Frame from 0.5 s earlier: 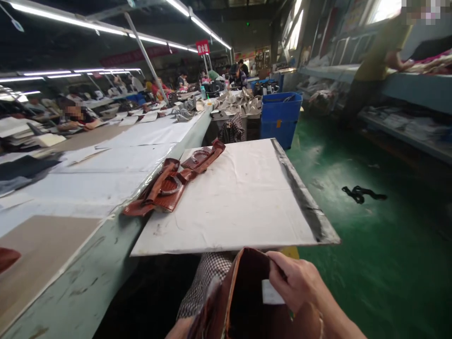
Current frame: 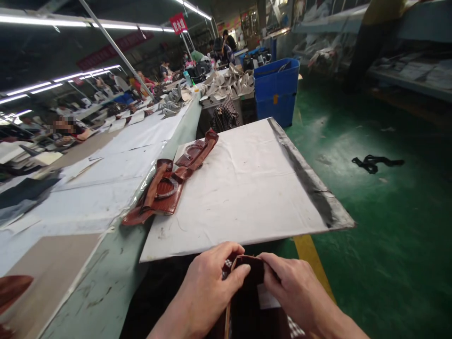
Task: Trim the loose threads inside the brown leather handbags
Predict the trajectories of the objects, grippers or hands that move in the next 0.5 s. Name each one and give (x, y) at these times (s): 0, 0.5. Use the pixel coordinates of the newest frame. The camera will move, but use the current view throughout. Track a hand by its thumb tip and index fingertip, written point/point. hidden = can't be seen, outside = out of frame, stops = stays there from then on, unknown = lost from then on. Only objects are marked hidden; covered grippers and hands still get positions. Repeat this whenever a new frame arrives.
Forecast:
left hand: (247, 267)/(247, 262) (239, 256)/(244, 266)
right hand: (266, 266)/(256, 270) (261, 265)/(247, 264)

